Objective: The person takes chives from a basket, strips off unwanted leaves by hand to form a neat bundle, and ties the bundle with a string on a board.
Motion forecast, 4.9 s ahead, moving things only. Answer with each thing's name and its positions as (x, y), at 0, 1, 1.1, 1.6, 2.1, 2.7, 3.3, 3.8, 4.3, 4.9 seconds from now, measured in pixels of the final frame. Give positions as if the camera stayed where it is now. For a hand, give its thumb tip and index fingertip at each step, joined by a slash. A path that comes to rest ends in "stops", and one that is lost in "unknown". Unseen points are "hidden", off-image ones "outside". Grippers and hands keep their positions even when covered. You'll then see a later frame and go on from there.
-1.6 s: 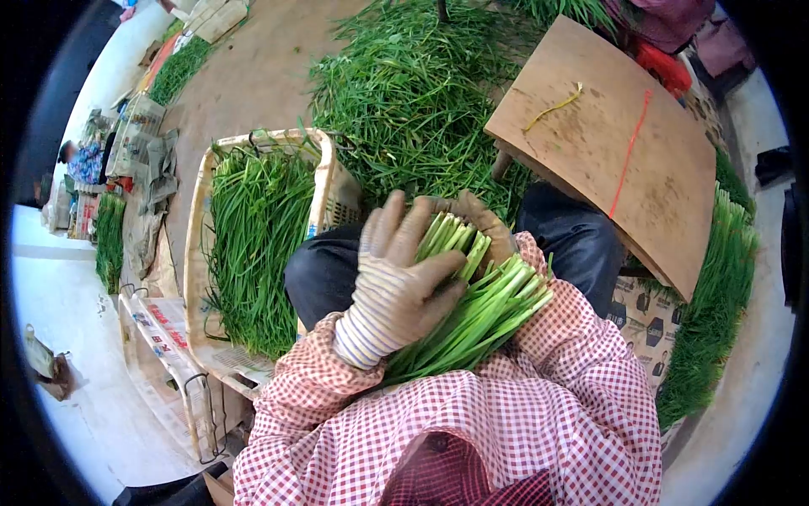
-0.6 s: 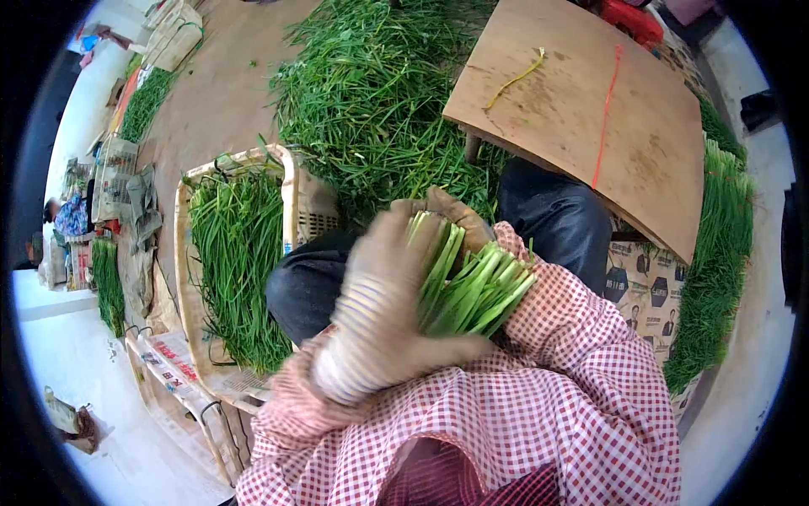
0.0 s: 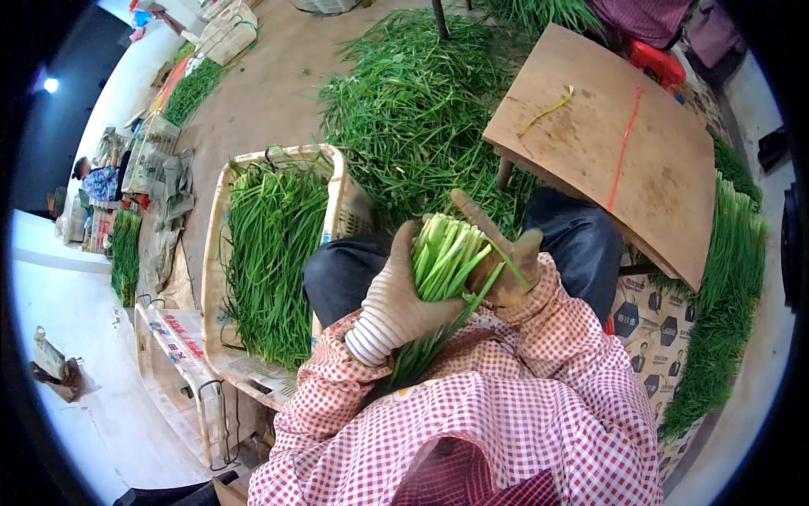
bunch of green chives: (436, 285) (445, 143) (420, 109) (341, 202) (380, 135) (365, 130) (387, 132) (430, 165) (537, 226) (531, 220)
left hand: (463, 307)/(409, 224) (342, 328)/(335, 314) (394, 347)/(395, 327) (360, 286)/(465, 273) (381, 202)/(426, 156) (414, 170)/(424, 144) (428, 163)/(450, 145) (507, 234)/(527, 205) (465, 232)/(466, 231) (522, 211)/(513, 187)
right hand: (542, 223)/(448, 205) (444, 45)/(447, 32) outside (394, 239)/(356, 201) (439, 283)/(416, 230) (433, 191)/(438, 145) (491, 179)/(471, 119) (554, 217)/(537, 156) (607, 298)/(614, 252) (600, 292)/(601, 251)

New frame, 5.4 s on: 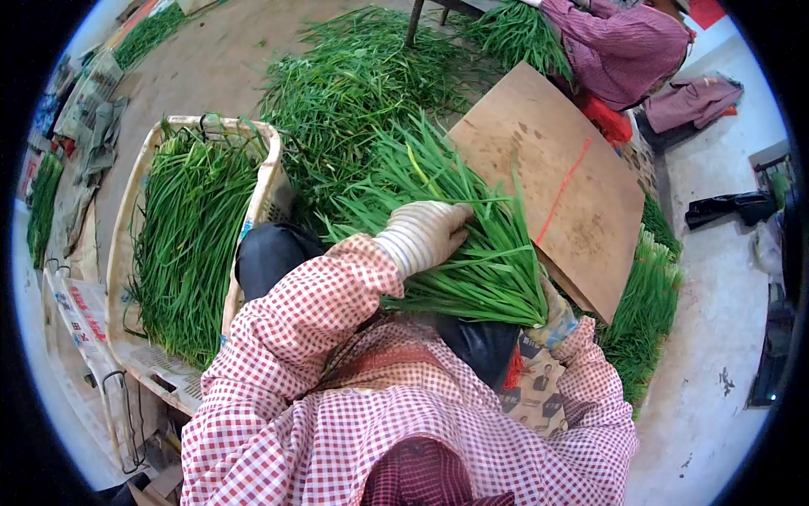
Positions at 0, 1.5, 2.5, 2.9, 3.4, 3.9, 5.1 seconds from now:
bunch of green chives: (461, 240) (470, 151) (523, 133) (522, 154) (542, 157) (538, 160) (532, 150)
red tying string: (561, 192) (561, 192) (561, 192) (561, 192) (560, 207) (607, 180) (549, 227)
left hand: (463, 235)/(463, 214) (437, 125)/(468, 112) (558, 201)/(586, 167) (572, 233)/(591, 193) (543, 261)/(552, 247) (541, 231)/(545, 208) (494, 141)/(493, 137)
right hand: (524, 301)/(521, 274) (556, 193)/(552, 169) (573, 203)/(567, 190) (585, 239)/(582, 220) (599, 234)/(605, 201) (589, 245)/(606, 203) (581, 224)/(596, 194)

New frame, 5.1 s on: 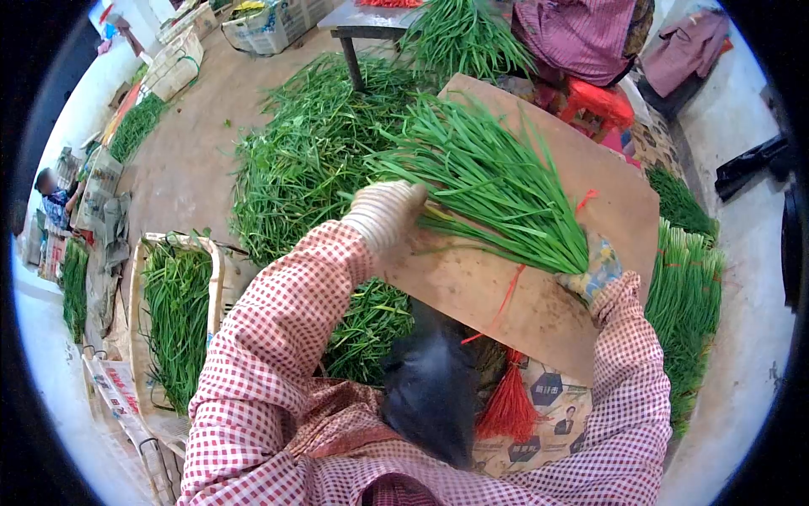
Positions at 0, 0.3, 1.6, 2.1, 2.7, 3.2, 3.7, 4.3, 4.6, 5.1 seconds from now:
bunch of green chives: hidden hidden hidden hidden (199, 323) (205, 308) (197, 301) (203, 306) (182, 315) (163, 322)
left hand: (413, 208)/(414, 201) (414, 206)/(411, 197) (497, 351)/(506, 328) (289, 466)/(284, 452) (223, 325)/(193, 305) (227, 320)/(198, 297) (209, 314)/(189, 300) (203, 326)/(193, 306) (197, 345)/(171, 319) (159, 315)/(170, 300)
right hand: (563, 277)/(581, 228) (564, 279)/(583, 227) (545, 281)/(560, 231) (539, 210)/(541, 160) (253, 342)/(252, 324) (260, 352)/(259, 329) (244, 317)/(239, 301) (211, 249)/(213, 259) (189, 260)/(190, 257) (154, 291)/(157, 284)

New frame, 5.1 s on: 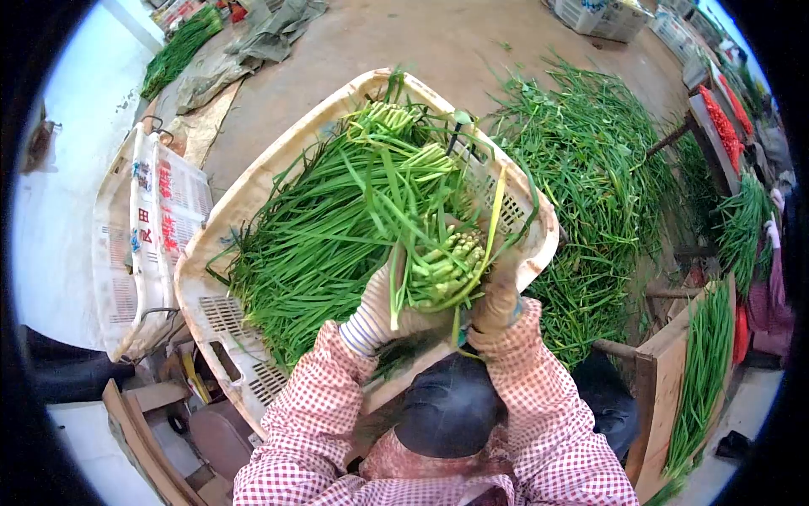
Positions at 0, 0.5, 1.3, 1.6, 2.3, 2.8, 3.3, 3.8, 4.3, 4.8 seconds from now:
bunch of green chives: (432, 268) (455, 275) (463, 290) (458, 281) (490, 306) (697, 377) (616, 478) (597, 427) hidden hidden
left hand: (407, 235)/(453, 235) (467, 330)/(445, 267) (434, 273)/(431, 253) (451, 313)/(458, 275) (398, 279)/(407, 265) (479, 321)/(493, 304) (604, 447)/(650, 416) (593, 429)/(629, 394) unknown
right hand: (519, 250)/(476, 208) (460, 279)/(471, 225) (468, 287)/(474, 242) (455, 292)/(461, 258) (628, 313)/(626, 282) unknown

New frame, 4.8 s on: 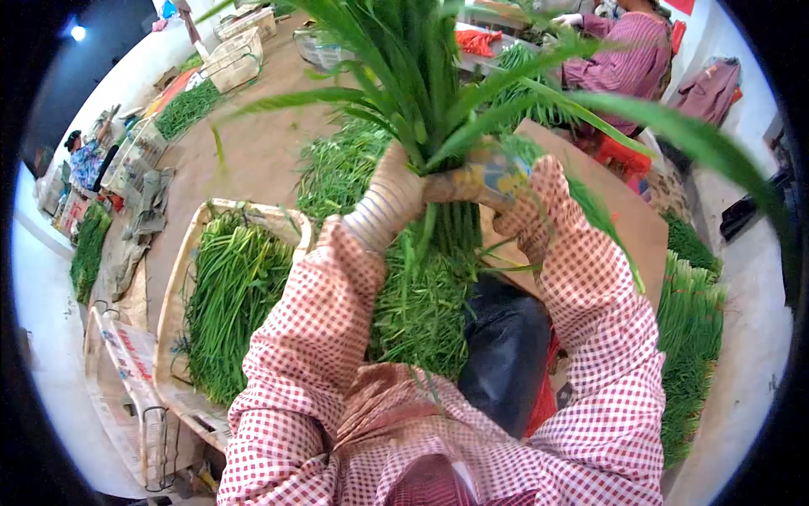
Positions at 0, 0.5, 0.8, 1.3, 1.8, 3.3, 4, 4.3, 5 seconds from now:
bunch of green chives: (436, 133) (341, 178) (304, 336) (324, 321) (367, 374) (365, 371) (364, 372) (363, 372) (395, 385)
handful of loose chive leaves: hidden hidden hidden hidden (437, 259) (493, 276) (391, 294) (371, 274) (359, 332)
left hand: (457, 158)/(458, 128) (295, 269)/(288, 236) (310, 297)/(335, 295) (337, 355)/(353, 320) (361, 456)/(358, 409) (352, 404)/(357, 386) (338, 402)/(355, 387) (369, 437)/(347, 392) (374, 442)/(365, 399)
right hand: (431, 166)/(422, 106) (301, 200)/(296, 155) (301, 344)/(269, 336) (369, 369)/(357, 339) (429, 268)/(403, 279) (489, 278)/(478, 273) (408, 320)/(404, 298) (397, 285)/(393, 277) (367, 340)/(380, 312)

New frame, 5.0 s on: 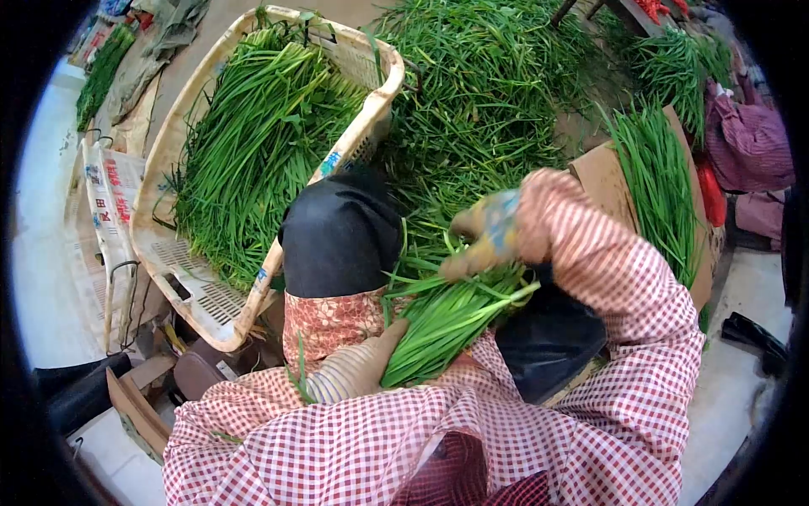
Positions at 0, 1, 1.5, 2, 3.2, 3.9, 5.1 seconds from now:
bunch of green chives: (445, 323) (460, 343) (429, 306) (430, 302) (434, 304) (402, 286) (401, 292)
handful of loose chive leaves: (436, 247) (399, 277) (481, 183) (504, 185) (443, 176) (491, 205) (489, 174)
left hand: (397, 384)/(400, 326) (407, 386)/(412, 344) (363, 401)/(381, 334) (374, 391)/(383, 336) (391, 384)/(390, 324) (375, 378)/(349, 312) (377, 376)/(370, 322)
right hand: (454, 272)/(466, 226) (420, 291)/(410, 280) (503, 212)/(472, 208) (531, 238)/(507, 210) (460, 224)/(447, 199) (507, 267)/(507, 225) (480, 240)/(477, 204)

